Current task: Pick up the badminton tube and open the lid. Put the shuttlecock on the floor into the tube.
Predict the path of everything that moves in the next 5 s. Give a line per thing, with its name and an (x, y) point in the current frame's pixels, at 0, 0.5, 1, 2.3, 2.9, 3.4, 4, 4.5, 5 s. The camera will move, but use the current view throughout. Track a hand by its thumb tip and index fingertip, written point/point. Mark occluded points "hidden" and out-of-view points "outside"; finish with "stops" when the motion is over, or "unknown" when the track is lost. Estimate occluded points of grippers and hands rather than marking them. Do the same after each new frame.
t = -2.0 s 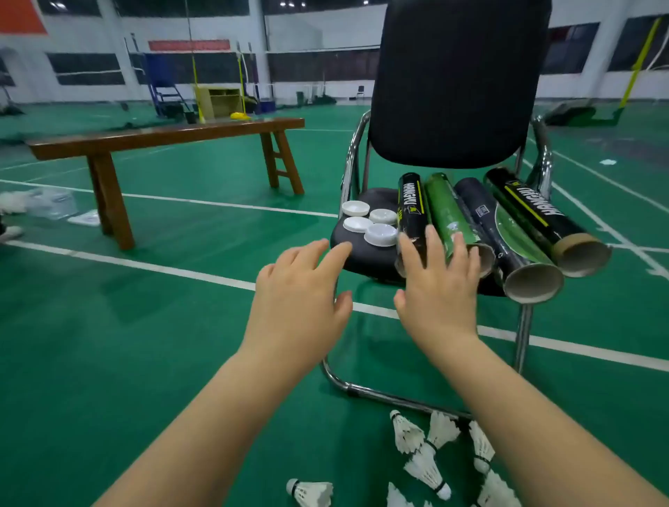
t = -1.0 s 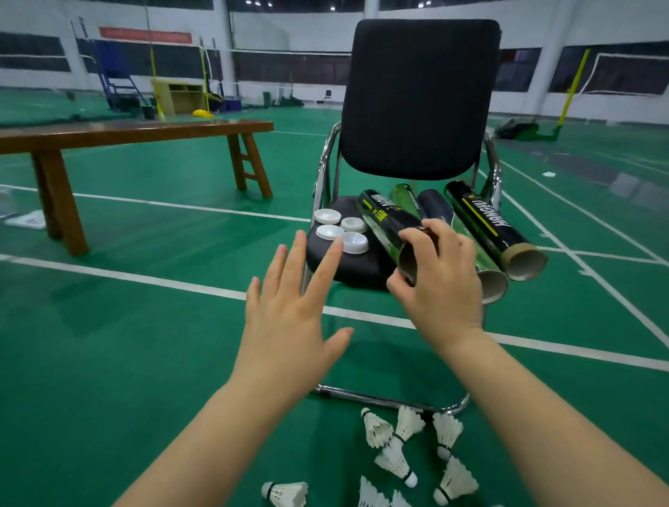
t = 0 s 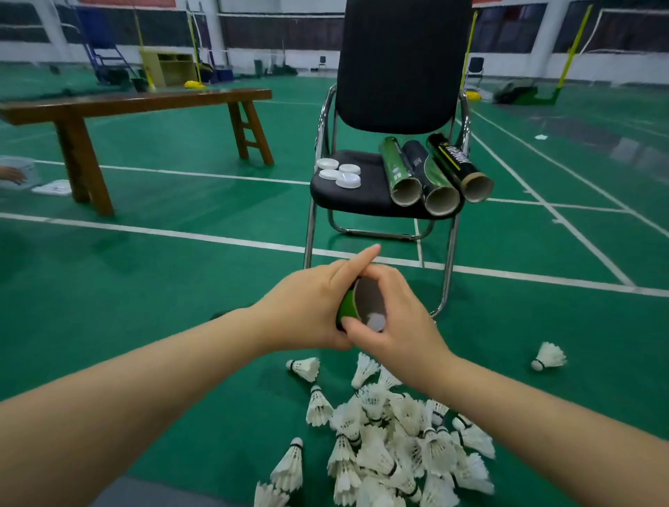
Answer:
green and black badminton tube: (303, 312) (265, 314) (229, 316) (193, 336) (229, 353) (234, 334) (259, 342) (271, 342) (279, 340)
white feather shuttlecock: (304, 368) (304, 368) (311, 371) (320, 320) (324, 333) hidden hidden hidden hidden
left hand: (357, 331)/(381, 240) (336, 306)/(338, 235) (302, 307)/(303, 265) (278, 330)/(285, 292) (313, 337)/(314, 297) (318, 342)/(323, 309) (331, 334)/(326, 304) (339, 345)/(337, 315) (342, 343)/(337, 315)
right hand: (345, 317)/(346, 273) (360, 285)/(350, 289) (314, 368)/(316, 370) (329, 307)/(322, 308) (319, 309)/(311, 311) (302, 331)/(297, 329) (390, 352)/(386, 357) (389, 349)/(389, 342) (374, 344)/(361, 326)

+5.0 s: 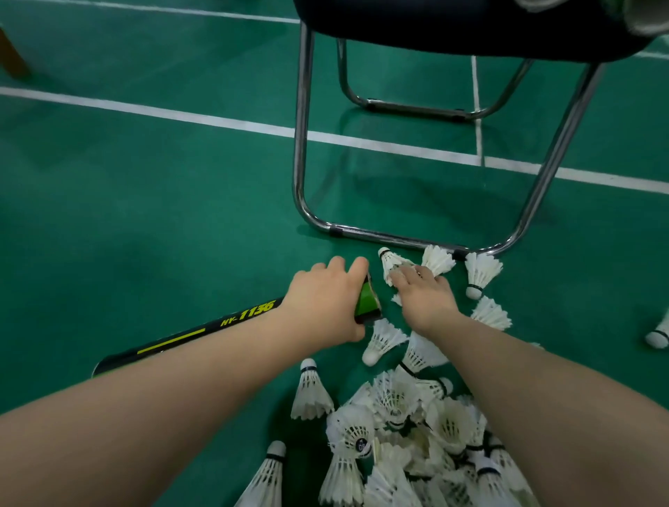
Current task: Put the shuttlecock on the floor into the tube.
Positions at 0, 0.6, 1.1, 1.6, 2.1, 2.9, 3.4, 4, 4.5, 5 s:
green and black badminton tube: (238, 332) (228, 335) (252, 347) (250, 364) (286, 341) (292, 346) (305, 338) (323, 347) (329, 345) (324, 349)
white feather shuttlecock: (393, 263) (381, 255) (384, 276) (369, 295) hidden hidden hidden hidden hidden hidden
white feather shuttlecock: (437, 260) (437, 260) (437, 260) (437, 260) (437, 260) (426, 270) (428, 242) hidden hidden hidden
white feather shuttlecock: (481, 274) (481, 274) (481, 274) (481, 274) (481, 274) (481, 274) (481, 274) (481, 274) (477, 278) (473, 293)
left hand: (363, 319)/(357, 267) (348, 319)/(342, 270) (348, 318)/(335, 269) (358, 324)/(336, 269) (383, 312)/(366, 263) (378, 321)/(364, 273) (392, 319)/(377, 270) (418, 333)/(408, 282) (419, 329)/(406, 274) (419, 330)/(402, 274)
right hand: (413, 298)/(394, 267) (401, 261)/(393, 252) (380, 276)/(368, 266) (379, 315)/(337, 298) (380, 271)/(378, 276) (434, 272)/(445, 253) (444, 207)/(436, 227) (406, 336)/(385, 336) (481, 264)/(478, 265) (483, 280)/(484, 265)

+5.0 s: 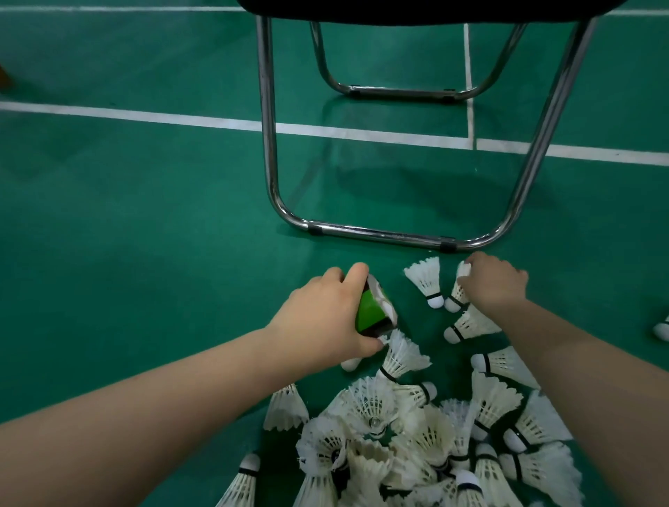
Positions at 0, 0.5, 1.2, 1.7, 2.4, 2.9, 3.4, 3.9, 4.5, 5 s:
green and black badminton tube: (280, 361) (271, 383) (269, 395) (329, 389) (313, 387) (302, 404) (277, 404) (346, 426) (364, 434) (336, 445)
white feather shuttlecock: (425, 280) (425, 280) (425, 280) (425, 280) (425, 280) (425, 280) (509, 325) (543, 351) stops
white feather shuttlecock: (460, 287) (403, 266) hidden hidden hidden hidden hidden hidden hidden hidden
white feather shuttlecock: (470, 325) (470, 325) (470, 325) (470, 325) (445, 282) hidden hidden hidden hidden hidden
white feather shuttlecock: (506, 365) (506, 365) (506, 365) (506, 365) (506, 365) (506, 365) (506, 365) (507, 365) (545, 338) (527, 432)
left hand: (384, 336)/(366, 275) (390, 332)/(365, 277) (412, 370)/(390, 299) (448, 369)/(427, 297) (420, 353)/(400, 299) (413, 361)/(398, 304) (396, 374)/(376, 307) (459, 404)/(439, 335) (472, 403)/(448, 343) (444, 401)/(420, 337)
right hand: (469, 274)/(471, 258) (398, 235)/(400, 240) (374, 399)/(350, 392) (511, 324)/(520, 311) (470, 274)/(479, 282) (381, 328)/(362, 342) (530, 332)/(526, 324) (512, 348)/(520, 353) (543, 302)/(530, 310) (497, 374)/(496, 345)

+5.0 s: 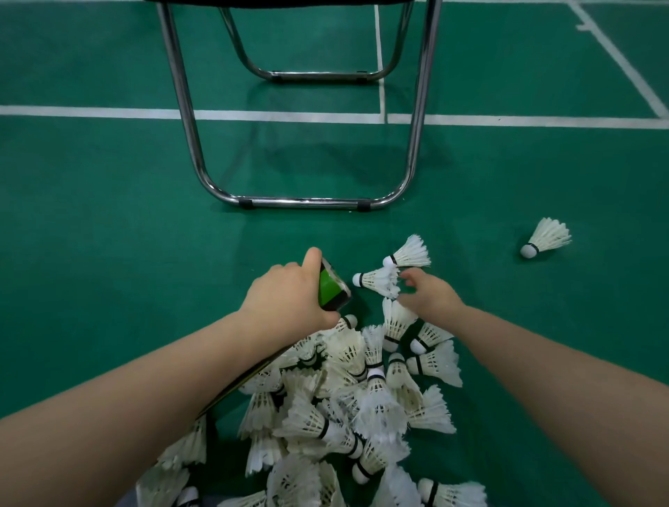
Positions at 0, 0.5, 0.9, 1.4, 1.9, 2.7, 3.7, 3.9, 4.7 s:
green and black badminton tube: (256, 350) (248, 348) (242, 355) (241, 360) (224, 364) (230, 372) (224, 375) (225, 375) (206, 384)
white feather shuttlecock: (396, 322) (379, 255) (333, 264) hidden hidden hidden hidden hidden hidden
white feather shuttlecock: (347, 352) (347, 352) (347, 352) (347, 352) (344, 350) (322, 280) hidden hidden hidden
white feather shuttlecock: hidden hidden hidden hidden hidden (333, 374) (333, 374) (330, 376) (334, 283)
left hand: (341, 306)/(320, 261) (335, 307)/(312, 266) (334, 299)/(306, 259) (346, 306)/(321, 263) (313, 316)/(290, 274) (319, 317)/(294, 275) (309, 338)/(289, 295) (312, 336)/(291, 296) (294, 336)/(269, 292)
right hand: (397, 293)/(399, 274) (394, 223)/(394, 259) (331, 239)/(324, 269) (301, 301)/(296, 318) (344, 373)/(335, 356) (322, 275)/(313, 285) (340, 356)/(328, 351) (342, 375)/(318, 363) (338, 266)/(344, 268)

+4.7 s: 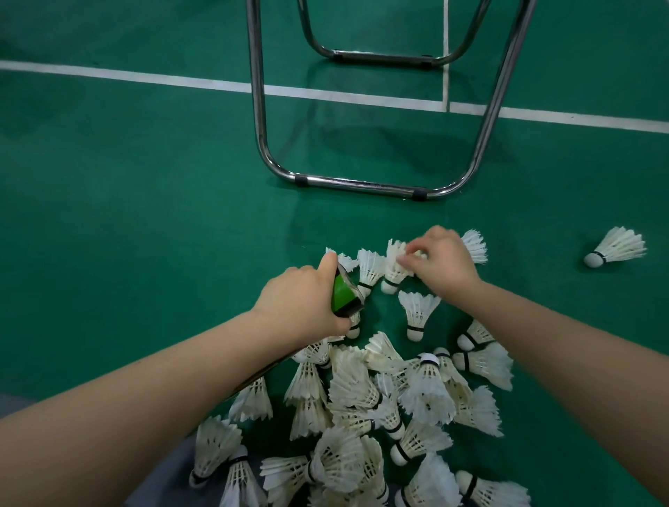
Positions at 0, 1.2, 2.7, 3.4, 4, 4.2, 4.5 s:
green and black badminton tube: (267, 347) (235, 329) (180, 357) (163, 327) (203, 306) (204, 305) (188, 308)
white feather shuttlecock: (352, 322) (352, 322) (272, 248) hidden hidden hidden hidden
left hand: (353, 314)/(331, 268) (335, 273)/(310, 226) (281, 303)/(254, 264) (271, 289)/(257, 238) (289, 280)/(274, 227) (285, 287)/(269, 230) (268, 283)/(248, 231)
right hand: (397, 251)/(401, 254) (321, 227)/(317, 233) (291, 231)/(291, 221) (240, 279)/(239, 278) (329, 281)/(325, 285) (305, 308)/(298, 300) (291, 291)/(281, 298)

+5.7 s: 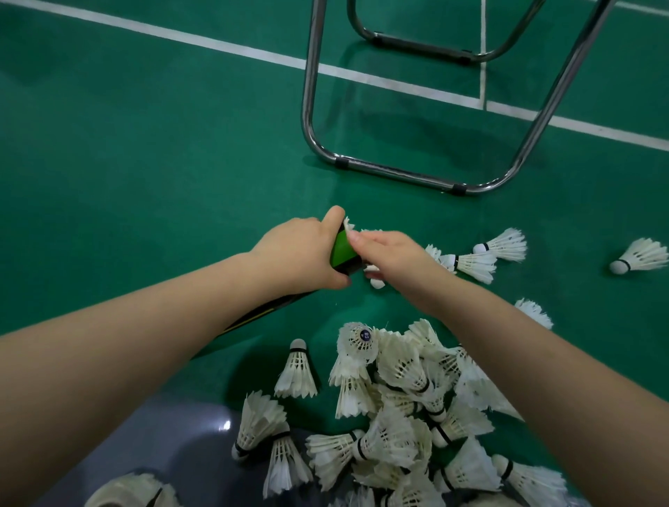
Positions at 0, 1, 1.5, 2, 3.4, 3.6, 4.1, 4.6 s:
green and black badminton tube: (272, 295) (287, 308) (286, 303) (279, 303) (289, 304) (289, 308) (296, 320) (298, 325)
white shuttlecock with purple sticker: (356, 342) (340, 345) (342, 326) (337, 323) (374, 246) (368, 255) hidden hidden
left hand: (349, 274)/(333, 228) (363, 301)/(353, 242) (359, 291)/(348, 234) (354, 287)/(342, 231) (362, 287)/(349, 236) (364, 295)/(349, 244) (371, 317)/(359, 265) (376, 327)/(367, 268)
right hand: (344, 236)/(335, 257) (358, 367)/(346, 351) (417, 290)/(414, 272) (337, 340)/(332, 331) (363, 252)/(359, 279) (346, 274)/(345, 290) (397, 275)/(394, 295) (381, 322)/(385, 332)

